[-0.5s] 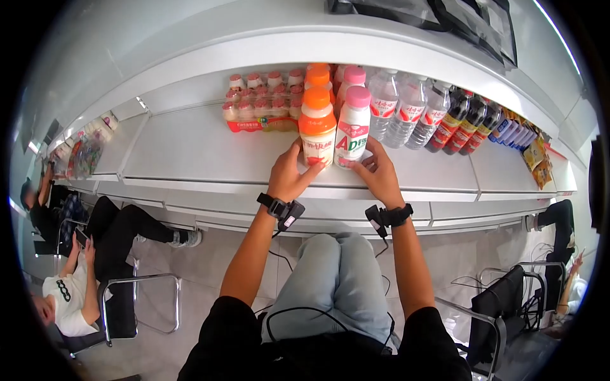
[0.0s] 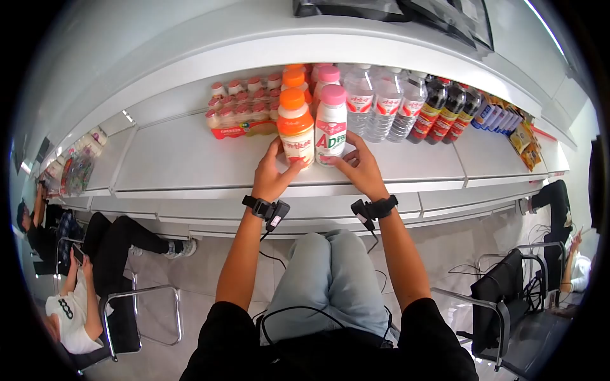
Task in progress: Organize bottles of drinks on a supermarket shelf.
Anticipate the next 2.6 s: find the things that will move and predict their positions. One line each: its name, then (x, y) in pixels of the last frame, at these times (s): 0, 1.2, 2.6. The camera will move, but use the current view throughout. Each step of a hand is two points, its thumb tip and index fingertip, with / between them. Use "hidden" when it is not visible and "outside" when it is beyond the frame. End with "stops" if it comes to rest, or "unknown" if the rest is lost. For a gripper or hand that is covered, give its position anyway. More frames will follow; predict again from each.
right hand: (332, 161)/(344, 133) (391, 152)/(399, 127) (448, 127)/(463, 118)

